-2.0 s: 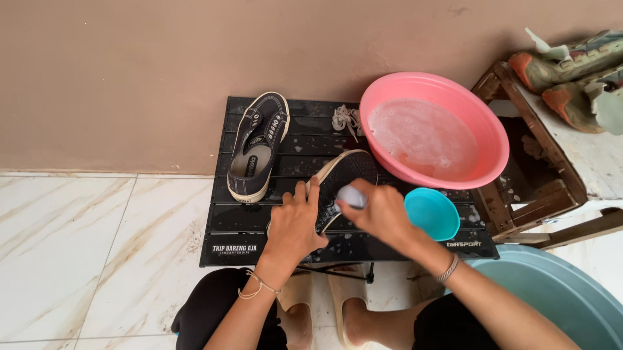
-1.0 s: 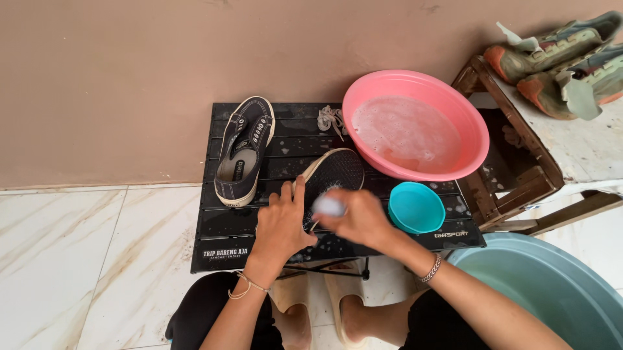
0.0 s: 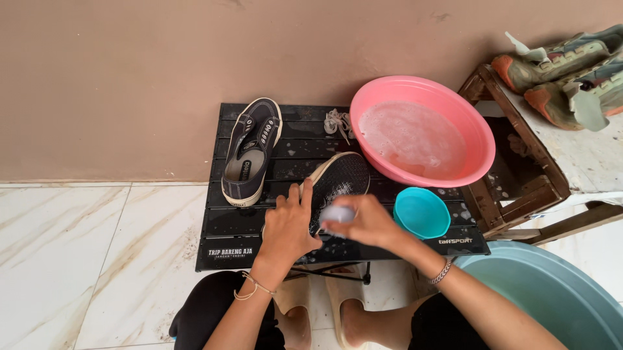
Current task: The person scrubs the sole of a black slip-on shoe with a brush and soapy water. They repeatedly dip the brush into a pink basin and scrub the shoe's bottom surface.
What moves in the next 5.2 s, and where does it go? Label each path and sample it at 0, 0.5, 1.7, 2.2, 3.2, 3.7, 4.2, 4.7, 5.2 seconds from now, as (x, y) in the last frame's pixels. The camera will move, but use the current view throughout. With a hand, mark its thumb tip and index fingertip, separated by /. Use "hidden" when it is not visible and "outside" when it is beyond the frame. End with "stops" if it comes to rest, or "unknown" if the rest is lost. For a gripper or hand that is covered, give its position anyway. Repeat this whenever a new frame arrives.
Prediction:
black slip-on shoe: (320, 194) (320, 194) (320, 195) (320, 193) (319, 194) (319, 194) (316, 197) (308, 201) (294, 206)
pale gray scrub brush: (336, 216) (348, 190) (353, 188) (327, 205) (329, 201) (353, 186) (397, 138) (413, 146) (362, 193)
left hand: (312, 238)/(307, 182) (312, 236)/(309, 180) (313, 236)/(309, 180) (312, 237)/(307, 179) (315, 236)/(303, 185) (315, 236)/(303, 185) (314, 230)/(300, 180) (307, 228)/(292, 182) (287, 234)/(281, 187)
right hand: (321, 225)/(324, 218) (340, 201)/(348, 190) (344, 196)/(355, 186) (316, 217)/(324, 210) (317, 217)/(323, 206) (346, 198)/(354, 186) (385, 143)/(404, 133) (404, 153)/(410, 141) (355, 208)/(357, 198)

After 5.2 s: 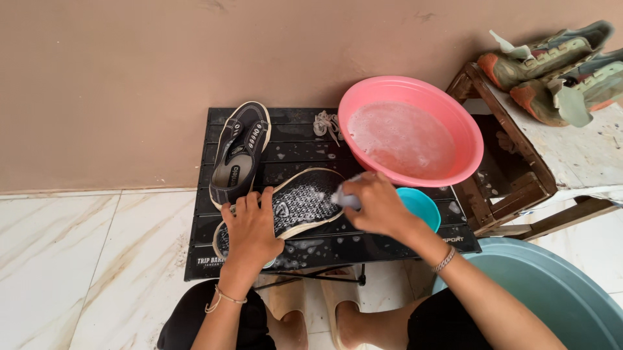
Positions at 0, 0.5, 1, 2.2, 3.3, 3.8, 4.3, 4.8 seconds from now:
black slip-on shoe: (281, 211) (281, 211) (279, 211) (279, 214) (267, 216) stops
pale gray scrub brush: (349, 195) (322, 218) (339, 201) (336, 206) (339, 203) (331, 206) (330, 204) (331, 195)
left hand: (275, 239)/(268, 191) (285, 237)/(270, 184) (283, 238)/(270, 188) (294, 242)/(275, 189) (280, 238)/(273, 181) (279, 241)/(273, 181) (279, 241)/(274, 183) (282, 238)/(280, 184)
right hand: (342, 210)/(344, 200) (315, 233)/(317, 226) (330, 209)/(336, 203) (326, 220)/(336, 210) (334, 214)/(341, 206) (320, 221)/(332, 215) (323, 213)/(331, 207) (321, 203)/(328, 199)

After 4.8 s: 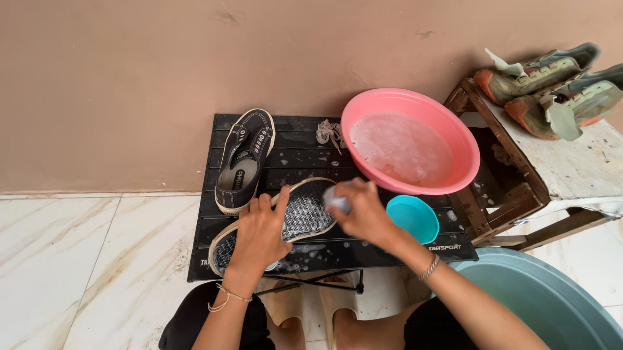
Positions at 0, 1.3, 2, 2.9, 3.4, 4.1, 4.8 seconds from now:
black slip-on shoe: (276, 222) (286, 223) (289, 224) (288, 223) (284, 226) stops
pale gray scrub brush: (336, 200) (325, 196) (328, 189) (336, 188) (350, 188) (347, 189) (351, 196)
left hand: (286, 243)/(286, 189) (294, 241)/(299, 189) (298, 241)/(298, 191) (295, 240)/(298, 191) (289, 247)/(291, 193) stops
right hand: (326, 209)/(333, 205) (318, 199)/(325, 195) (316, 192)/(330, 185) (326, 197)/(338, 182) (342, 194)/(354, 182) (340, 197)/(351, 186) (344, 204)/(357, 196)

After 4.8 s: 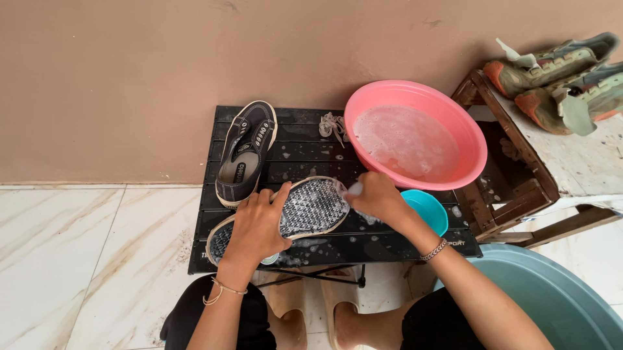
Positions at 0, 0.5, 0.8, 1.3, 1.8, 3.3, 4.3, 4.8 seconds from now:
black slip-on shoe: (280, 218) (284, 217) (285, 215) (287, 212) (297, 204) (313, 207) (309, 205) (312, 201)
pale gray scrub brush: (352, 191) (341, 188) (343, 189) (333, 202) (335, 203) (310, 212) (302, 223) (308, 208)
left hand: (286, 240)/(287, 185) (293, 238)/(293, 185) (298, 236)/(291, 184) (301, 229)/(292, 178) (310, 219)/(295, 170) (283, 200)/(284, 215) (265, 189)/(284, 206) (260, 185)/(287, 199)
right hand: (344, 198)/(358, 190) (330, 197)/(339, 190) (338, 198)/(344, 187) (323, 216)/(328, 205) (326, 216)/(336, 206) (299, 226)/(306, 215) (288, 241)/(294, 234) (295, 224)/(303, 217)

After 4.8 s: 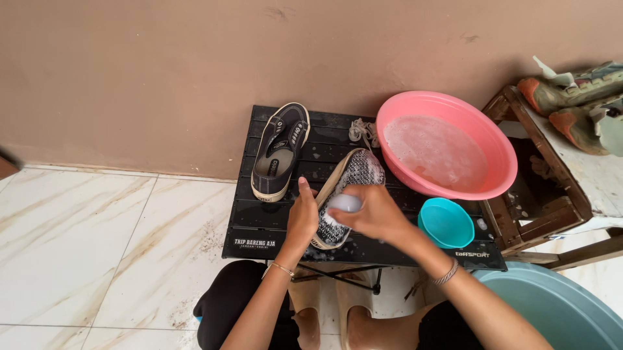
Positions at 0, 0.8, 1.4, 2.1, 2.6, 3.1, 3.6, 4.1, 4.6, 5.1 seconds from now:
pale gray scrub brush: (344, 204) (338, 217) (340, 210) (342, 219) (339, 238) (349, 223) (340, 247) (341, 225) (339, 207) (331, 222)
left hand: (300, 179)/(320, 196) (315, 189)/(315, 191) (311, 191)/(313, 193) (307, 191)/(310, 191) (308, 193)/(312, 192) (312, 190)/(310, 192) (339, 196)/(313, 191) (339, 187)/(317, 193) (329, 187)/(320, 193) (330, 189)/(323, 191)
right hand: (331, 217)/(338, 212) (325, 231)/(330, 223) (324, 225)/(330, 215) (333, 233)/(336, 228) (333, 256)/(337, 250) (343, 235)/(345, 229) (333, 263)/(336, 255) (329, 238)/(336, 229) (329, 214)/(336, 205) (313, 235)/(318, 226)

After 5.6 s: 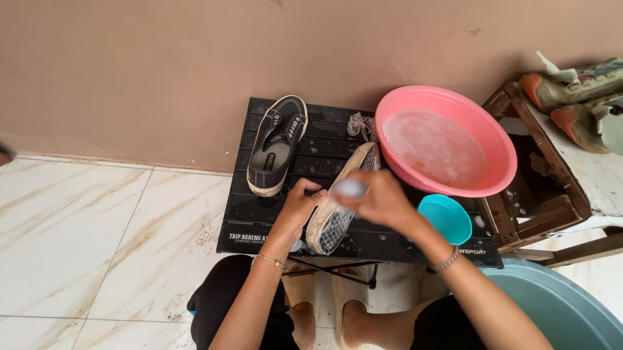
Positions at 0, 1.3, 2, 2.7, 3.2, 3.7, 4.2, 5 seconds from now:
pale gray scrub brush: (348, 189) (357, 187) (357, 193) (338, 236) (346, 209) (327, 238) (345, 208) (352, 196)
right hand: (332, 200)/(342, 190) (344, 192)/(354, 188) (349, 203)/(355, 196) (330, 251)/(330, 248) (349, 232)/(342, 226) (325, 260)/(323, 258) (345, 225)/(337, 220) (350, 217)/(345, 212)

